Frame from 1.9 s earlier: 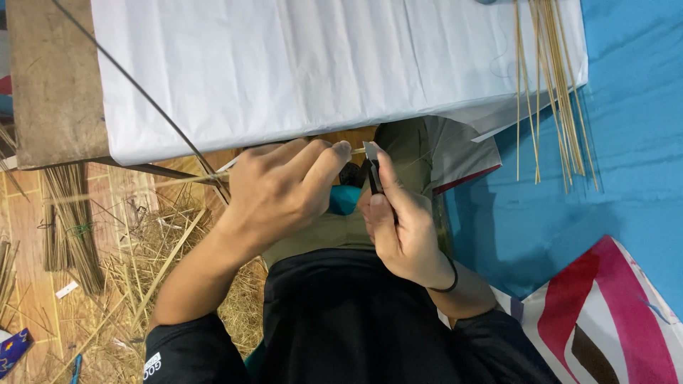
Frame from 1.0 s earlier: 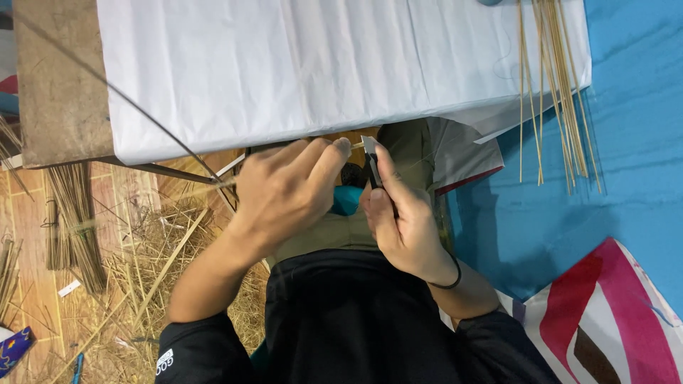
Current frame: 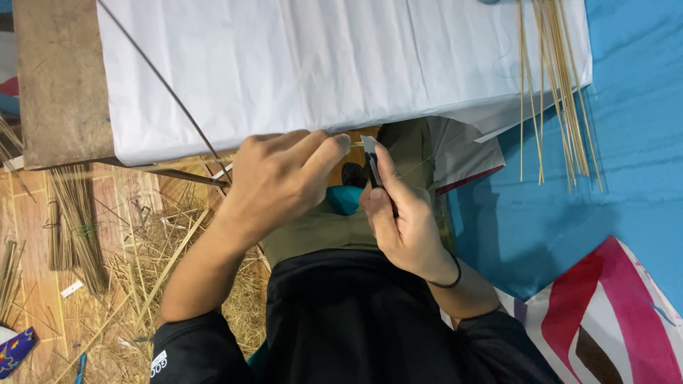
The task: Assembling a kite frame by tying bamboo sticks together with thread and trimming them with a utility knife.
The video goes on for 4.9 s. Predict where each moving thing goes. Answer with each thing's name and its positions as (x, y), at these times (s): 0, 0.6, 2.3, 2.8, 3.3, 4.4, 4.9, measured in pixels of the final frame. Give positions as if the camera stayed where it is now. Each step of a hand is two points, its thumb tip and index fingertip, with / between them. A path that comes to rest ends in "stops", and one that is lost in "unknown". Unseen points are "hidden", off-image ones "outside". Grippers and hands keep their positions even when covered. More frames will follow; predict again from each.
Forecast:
black and yellow utility knife: (375, 175) (375, 173) hidden (391, 42) stops
crossed bamboo kite frame: (219, 161) (228, 174) hidden hidden (127, 99) (215, 181) (214, 182)

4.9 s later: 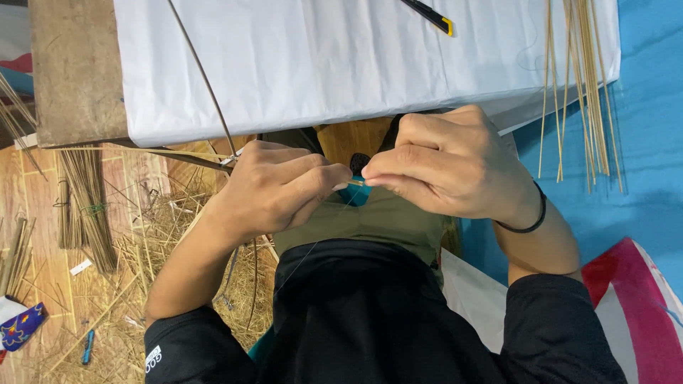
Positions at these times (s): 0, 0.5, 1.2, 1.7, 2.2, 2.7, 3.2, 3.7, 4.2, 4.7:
crossed bamboo kite frame: (235, 158) (233, 163) (248, 163) (249, 162) (249, 163) (248, 162) (248, 163) (233, 167) (239, 166) (241, 158)
thin thread: (333, 224) (342, 209) (333, 237) (332, 237) (330, 238) (330, 238) (330, 236) (331, 235) (376, 170) (381, 157)
left hand: (325, 165)/(340, 174) (344, 177)/(344, 179) (345, 202)/(348, 201) (344, 199)/(343, 202) (346, 200)/(341, 202) (339, 193)/(342, 200) (339, 191)/(341, 198) (356, 188)/(341, 191) (367, 176)/(347, 182) (356, 155)/(364, 151)
right hand: (366, 175)/(365, 166) (369, 169)/(369, 162) (365, 206)/(363, 193) (364, 208)/(363, 194) (363, 204)/(363, 191) (363, 205)/(362, 191) (361, 202)/(360, 188) (367, 181)/(367, 174) (380, 166)/(380, 154) (385, 154)/(385, 144)

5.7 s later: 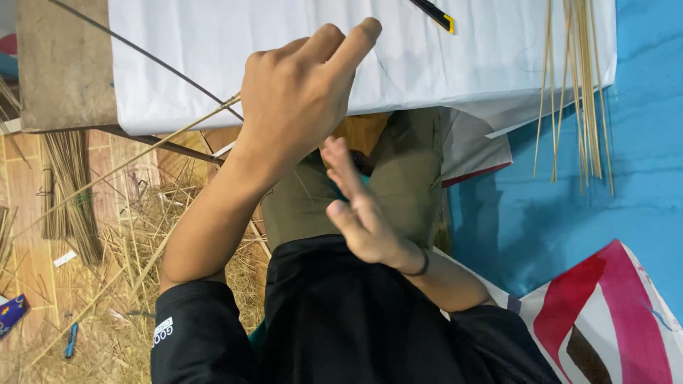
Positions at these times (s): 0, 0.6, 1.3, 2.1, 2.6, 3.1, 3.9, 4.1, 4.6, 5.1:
crossed bamboo kite frame: (225, 105) (228, 136) (239, 135) (250, 146) (241, 147) (244, 154) (231, 155) (230, 154) (233, 153) (231, 162)
thin thread: (378, 69) (362, 128) (390, 153) (392, 161) (377, 175) (382, 170) (374, 170) (370, 156) (359, 128) (380, 137)
left hand: (318, 56)/(364, 30) (354, 120)/(351, 100) (359, 145)/(354, 152) (370, 150)/(368, 158) (366, 152)/(361, 153) (363, 158)/(368, 154) (336, 127)/(342, 128) (330, 125)/(339, 125) (341, 135)/(346, 134) (340, 140)/(348, 136)
right hand: (334, 204)/(339, 145) (384, 123)/(357, 110) (413, 164)/(399, 160) (406, 165)/(398, 169) (387, 176)/(378, 183) (388, 175)/(380, 181) (399, 209)/(390, 212) (418, 214)/(400, 223) (374, 125)/(355, 107) (449, 110)/(443, 63)

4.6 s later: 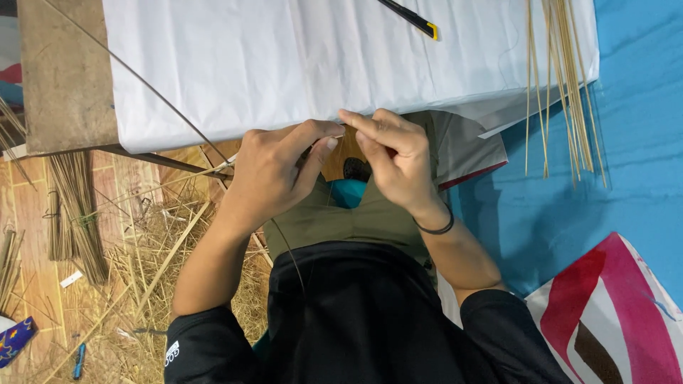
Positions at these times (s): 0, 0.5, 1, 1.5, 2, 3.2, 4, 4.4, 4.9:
crossed bamboo kite frame: (227, 162) (225, 170) (219, 164) (230, 164) (233, 163) (228, 150) (270, 175) (263, 172) outside
thin thread: (348, 132) (368, 140) (349, 152) (351, 136) (345, 134) (359, 157) hidden hidden hidden
left hand: (330, 140)/(335, 139) (329, 144)/(336, 141) (317, 133)/(323, 134) (331, 138)/(339, 138) (332, 140)/(338, 137) (326, 121)/(327, 120) (360, 222)/(343, 229) (329, 254)/(344, 241) (233, 162)/(129, 50)
right hand: (362, 129)/(343, 113) (430, 111)/(424, 67) (379, 156)/(365, 158) (379, 155)/(374, 156) (351, 128)/(348, 111) (378, 184)/(396, 205) (311, 123)/(283, 106) (292, 121)/(287, 117) outside/(373, 4)

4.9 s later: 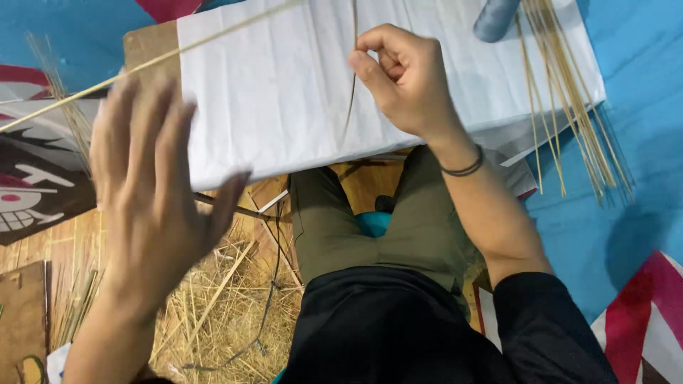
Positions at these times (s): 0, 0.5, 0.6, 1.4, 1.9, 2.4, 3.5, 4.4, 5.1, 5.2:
crossed bamboo kite frame: (320, 5) (325, 55) (331, 61) (185, 108) (196, 101) (204, 132) (191, 141) (194, 140) (162, 161) (162, 161)
thin thread: hidden hidden hidden hidden (374, 168) (370, 94) (373, 120) (370, 119) (376, 128) (378, 124)
left hand: (255, 173)/(196, 106) (308, 114)/(299, 87) (305, 124)/(314, 101) (228, 150)/(196, 129) (241, 143)/(213, 122) (244, 169)/(221, 150) (368, 127)/(354, 121) (349, 119)/(359, 128) stops
right hand: (352, 56)/(357, 64) (362, 106)/(378, 118) (369, 108)/(381, 120) (410, 122)/(410, 127) (430, 68)/(420, 78) (404, 99)/(400, 103) (374, 117)/(378, 129) (380, 121)/(372, 122) (388, 124)/(383, 128) (386, 118)/(383, 122)

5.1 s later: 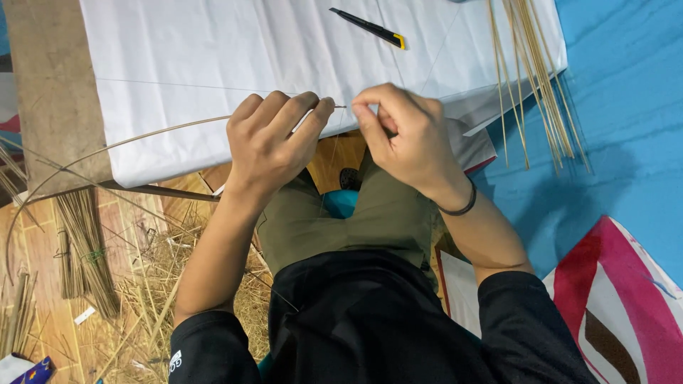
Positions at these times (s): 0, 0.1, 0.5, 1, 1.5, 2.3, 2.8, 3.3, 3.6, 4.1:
crossed bamboo kite frame: (63, 169) (63, 169) (55, 171) (46, 172) (42, 179) (47, 177) (34, 191) (40, 184) (58, 167) (77, 149)
thin thread: (346, 109) (348, 104) (344, 108) (343, 104) (337, 118) (328, 97) (330, 108) (334, 115) (348, 106) (196, 75)
left hand: (313, 102)/(329, 105) (313, 103)/(330, 105) (301, 98)/(328, 104) (304, 108)/(329, 106) (296, 104)/(323, 100) (302, 99)/(315, 93) (288, 87)/(305, 87) (274, 81)/(292, 82) (288, 81)/(286, 86) (300, 96)/(292, 98)
right hand: (360, 103)/(354, 109) (357, 96)/(354, 101) (346, 110)/(348, 119) (345, 97)/(341, 104) (359, 130)/(345, 137) (326, 101)/(323, 76) (356, 130)/(366, 127) (372, 148)/(392, 168) (395, 130)/(409, 136) (376, 16)/outside

